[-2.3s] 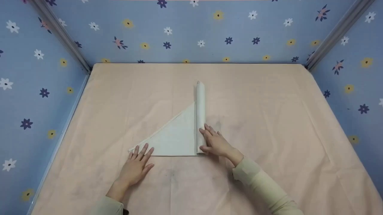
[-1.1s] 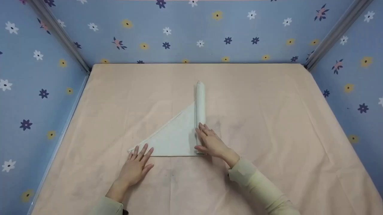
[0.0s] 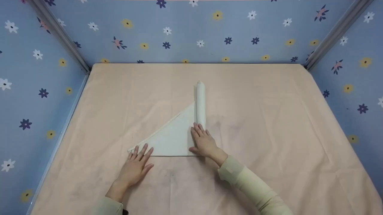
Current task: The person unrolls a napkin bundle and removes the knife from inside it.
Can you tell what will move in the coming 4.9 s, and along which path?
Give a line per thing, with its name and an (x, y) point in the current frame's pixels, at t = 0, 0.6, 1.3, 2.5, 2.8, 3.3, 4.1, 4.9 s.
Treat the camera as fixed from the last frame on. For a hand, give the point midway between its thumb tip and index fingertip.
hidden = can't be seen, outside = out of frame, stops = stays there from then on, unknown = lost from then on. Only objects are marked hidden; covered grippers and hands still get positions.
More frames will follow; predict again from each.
right hand: (186, 135) (189, 135) (193, 135) (200, 134) (202, 134) (206, 134) unknown

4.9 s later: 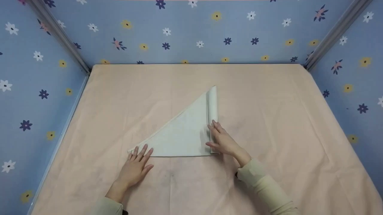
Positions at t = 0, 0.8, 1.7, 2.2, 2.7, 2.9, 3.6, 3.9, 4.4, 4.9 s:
right hand: (203, 131) (198, 131) (204, 131) (206, 131) (209, 130) (211, 130) (216, 130) (218, 130) stops

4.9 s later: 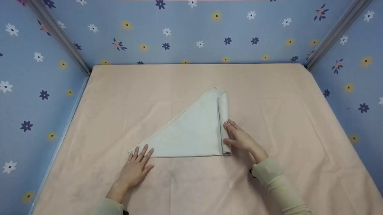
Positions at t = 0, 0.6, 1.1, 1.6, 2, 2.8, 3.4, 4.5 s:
right hand: (220, 129) (211, 126) (208, 129) unknown

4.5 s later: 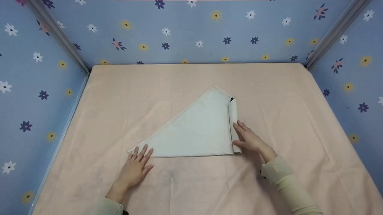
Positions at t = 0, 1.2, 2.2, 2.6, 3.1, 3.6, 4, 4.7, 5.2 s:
dark table knife: (232, 99) (233, 100) (233, 100) (233, 101) (234, 102) (236, 103) (237, 103) stops

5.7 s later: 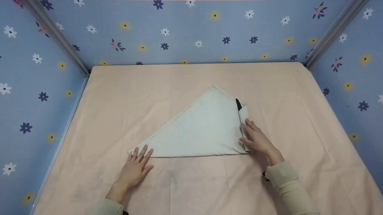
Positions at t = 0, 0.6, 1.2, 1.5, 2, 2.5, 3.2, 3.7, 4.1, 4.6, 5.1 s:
dark table knife: (239, 105) (239, 105) (240, 105) (240, 105) (241, 106) (243, 106) (244, 107) (246, 109) stops

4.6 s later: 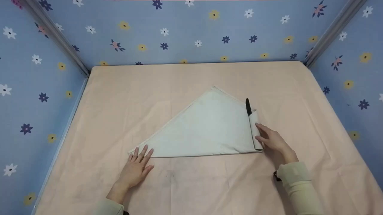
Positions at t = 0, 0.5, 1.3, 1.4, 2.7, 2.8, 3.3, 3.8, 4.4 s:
right hand: (251, 127) (251, 127) (246, 126) (245, 126) (249, 127) (250, 127) (254, 126) (259, 126) (262, 127)

